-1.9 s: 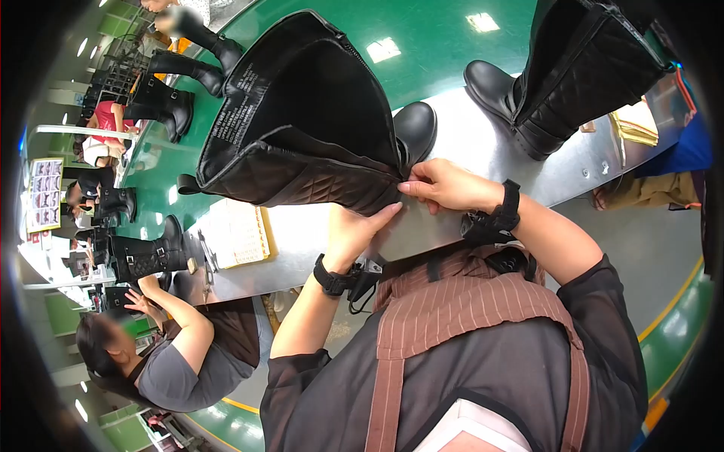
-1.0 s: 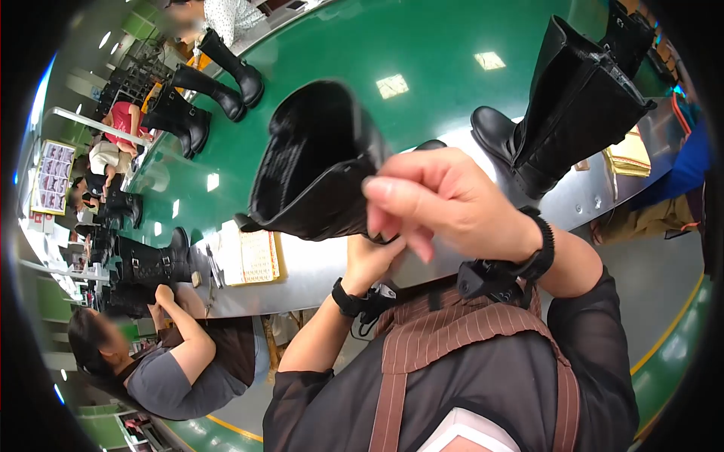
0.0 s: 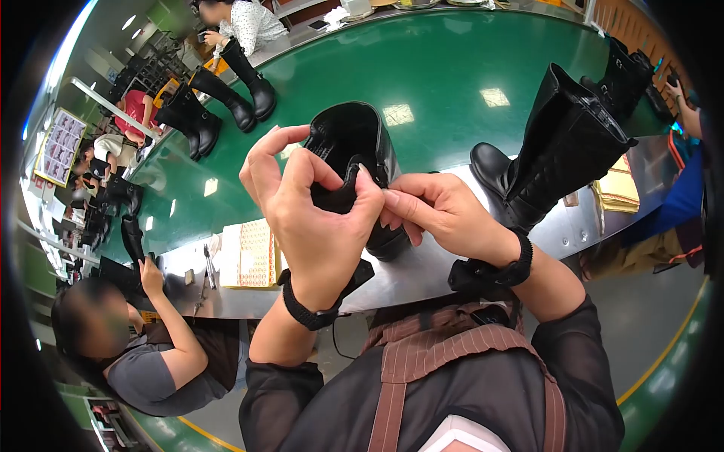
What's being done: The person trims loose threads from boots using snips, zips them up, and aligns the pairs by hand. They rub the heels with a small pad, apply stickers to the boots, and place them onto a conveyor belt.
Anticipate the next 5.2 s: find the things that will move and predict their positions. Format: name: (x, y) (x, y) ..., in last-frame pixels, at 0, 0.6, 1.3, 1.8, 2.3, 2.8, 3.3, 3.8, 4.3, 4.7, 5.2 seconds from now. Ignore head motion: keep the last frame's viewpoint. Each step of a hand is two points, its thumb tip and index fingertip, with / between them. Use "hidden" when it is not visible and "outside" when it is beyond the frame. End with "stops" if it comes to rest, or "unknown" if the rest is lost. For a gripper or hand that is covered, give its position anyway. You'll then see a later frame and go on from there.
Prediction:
tall black quilted boot: (356, 169) (355, 182) (388, 193) (399, 190) (397, 178) (406, 150) (416, 151) (374, 187) (349, 198) stops
tall black quilted boot: (549, 153) (549, 153) (549, 153) (549, 153) (549, 153) (549, 153) (549, 153) (549, 153) (549, 153) (577, 151) (556, 152)
metal thread snips: hidden hidden hidden hidden (551, 189) (474, 174) (491, 178) hidden hidden hidden hidden
left hand: (358, 178)/(332, 187) (399, 237)/(390, 218) (405, 247)/(382, 206) (339, 233)/(276, 202) (392, 182)/(378, 167) (403, 186)/(403, 179) (420, 189)/(425, 180) (310, 170)/(294, 180) (272, 193)/(244, 190) (543, 155)/(523, 110) (516, 115)/(507, 114)
right hand: (386, 198)/(386, 220) (397, 188)/(401, 221) (597, 161)/(598, 166) (616, 154)/(616, 150) (546, 213)/(554, 188) (459, 186)/(488, 176) (497, 193)/(515, 178) (625, 153)/(632, 151) (635, 168)/(653, 116) (619, 194)/(612, 186) (618, 197)/(612, 176)

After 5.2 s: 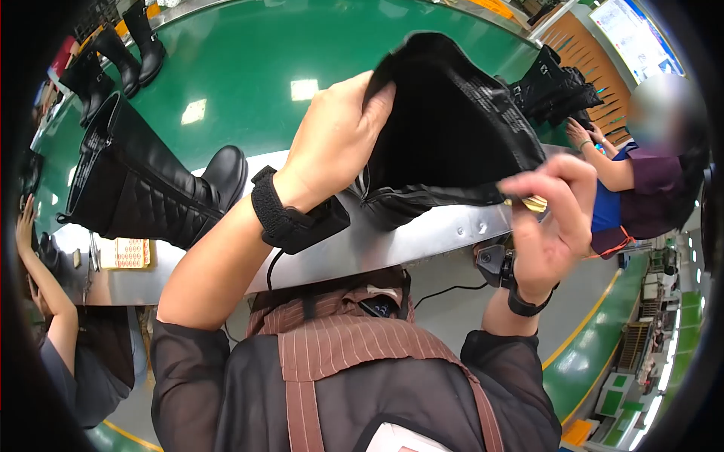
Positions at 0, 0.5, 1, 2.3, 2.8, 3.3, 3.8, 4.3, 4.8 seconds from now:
tall black quilted boot: (153, 186) (153, 186) (153, 186) (164, 166) (197, 108) (220, 106) (221, 114) (229, 139) (268, 188)
tall black quilted boot: (441, 141) (431, 150) (433, 148) (396, 135) (404, 110) (382, 100) (370, 104) (391, 120) (346, 192)
left hand: (390, 89)/(381, 89) (365, 214)/(361, 211) (372, 206)/(356, 232) (224, 218)/(216, 193) (231, 122)/(261, 109) (246, 116)/(268, 107) (243, 124)/(267, 114) (269, 129)/(268, 102) (245, 130)/(284, 127)
right hand: (518, 209)/(513, 183) (424, 229)/(436, 184) (380, 224)/(386, 195) (336, 209)/(339, 178) (364, 134)/(334, 124) (350, 120)/(328, 112) (340, 124)/(326, 112) (328, 157)/(325, 140) (361, 116)/(340, 106)

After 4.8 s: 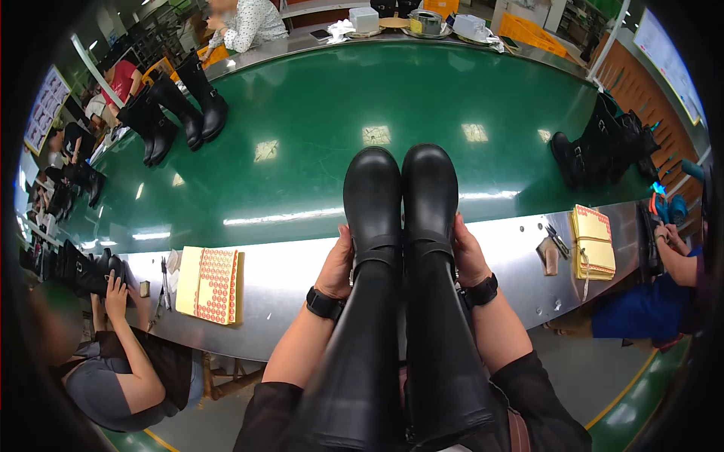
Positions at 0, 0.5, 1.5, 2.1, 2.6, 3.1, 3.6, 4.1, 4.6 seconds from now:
tall black quilted boot: (368, 288) (329, 243) (357, 134) (357, 140) (424, 172) (518, 289) (530, 295) (498, 232) (430, 230)
tall black quilted boot: (436, 282) (454, 267) (435, 125) (431, 137) (498, 229) (515, 378) (518, 375) (549, 266) (518, 253)
left hand: (340, 223)/(377, 218) (339, 236)/(369, 220) (338, 209)/(347, 195) (336, 209)/(349, 196) (346, 217)/(378, 203) (411, 247)/(449, 259) (400, 288)/(409, 244) (377, 278)/(361, 245) (449, 311)/(458, 274)
right hand: (455, 215)/(432, 198) (450, 207)/(419, 208) (465, 204)/(445, 193) (463, 203)/(445, 194) (450, 279)/(451, 219) (506, 266)/(490, 255) (506, 262)/(488, 236) (490, 249)/(503, 229) (496, 302)/(502, 262)

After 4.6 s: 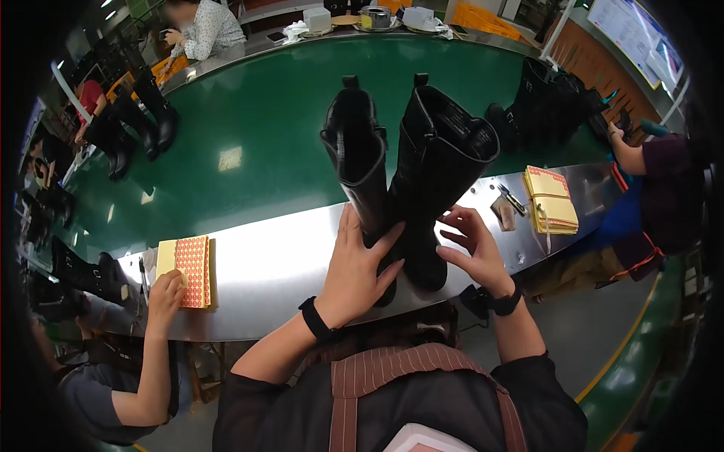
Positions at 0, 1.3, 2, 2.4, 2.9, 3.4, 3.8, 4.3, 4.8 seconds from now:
tall black quilted boot: (364, 186) (372, 176) (293, 110) (261, 69) (251, 77) stops
tall black quilted boot: (430, 181) (432, 176) (320, 101) (285, 57) (285, 52) (271, 66) stops
left hand: (398, 264)/(400, 227) (414, 233)/(397, 211) (315, 108)/(293, 123) (294, 75)/(276, 72) (319, 96)/(302, 91) (337, 210)/(336, 213) (265, 152)/(264, 150) (278, 131)/(272, 125) (291, 135)/(281, 132)
right hand: (442, 250)/(443, 214) (413, 288)/(419, 232) (453, 257)/(453, 248) (450, 242)/(449, 238) (450, 251)/(452, 250) (449, 255)/(451, 256) (448, 254)/(450, 254) stops

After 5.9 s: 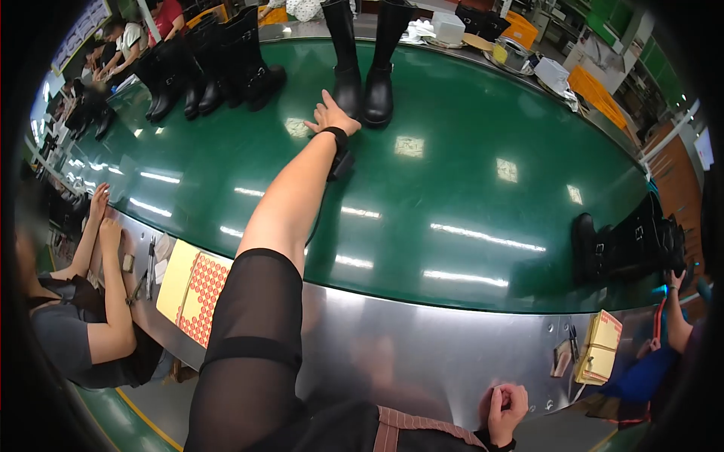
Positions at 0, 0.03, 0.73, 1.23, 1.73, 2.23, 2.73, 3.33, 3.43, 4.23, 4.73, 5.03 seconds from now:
tall black quilted boot: (345, 62) (345, 62) (314, 83) (555, 337) (537, 329) (482, 257) (467, 269) (452, 274) (448, 267) (461, 268) (448, 277) (460, 287)
small brown rubbing pad: (561, 358) (561, 358) (561, 358) (561, 358) (561, 358) (565, 360) (567, 347) (491, 378) (495, 386) (443, 370) (553, 361) (553, 363)
left hand: (357, 127)/(321, 93) (357, 127)/(322, 89) (336, 158)/(329, 147) (470, 420)/(501, 368) (483, 339)/(506, 342) (412, 283)/(456, 291) (402, 284)/(447, 289) (407, 291)/(436, 290) (408, 288)/(438, 288) (418, 304)/(423, 280) (404, 297)/(454, 304) (419, 303)/(466, 314)
right hand: (499, 389)/(500, 393) (499, 389)/(501, 393) (500, 394)/(503, 396) (502, 380)/(526, 327) (492, 391)/(515, 359) (560, 377)/(577, 366) (563, 348)/(577, 341) (478, 382)/(493, 389) (482, 391)/(498, 398) (431, 379)/(452, 381) (551, 360)/(558, 369) (529, 380)/(536, 386)

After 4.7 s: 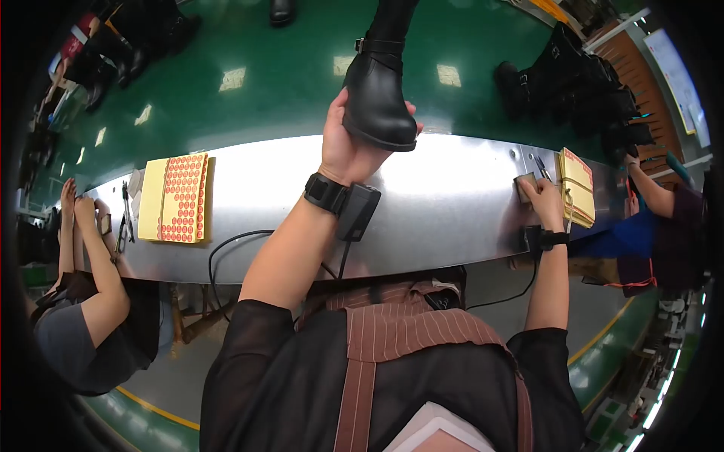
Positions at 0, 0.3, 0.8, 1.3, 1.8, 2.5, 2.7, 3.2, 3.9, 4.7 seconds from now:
tall black quilted boot: (382, 68) (400, 76) (401, 79) (402, 80) (413, 78) (533, 114) (503, 92) outside outside outside
left hand: (349, 90)/(393, 82) (365, 98)/(409, 94) (364, 99)/(409, 99) (365, 100)/(408, 99) (371, 103)/(414, 103) (451, 184)/(424, 118) (412, 181)/(384, 106) (241, 36)/(219, 42) (239, 23)/(219, 16) (264, 34)/(241, 19)
right hand: (522, 181)/(534, 194) (498, 157)/(510, 168) (414, 180)/(439, 170) (434, 185)/(444, 165) (422, 184)/(434, 152) (482, 135)/(515, 95) (460, 128)/(490, 94) (472, 147)/(466, 137) (462, 149)/(462, 150) (460, 150)/(460, 150)

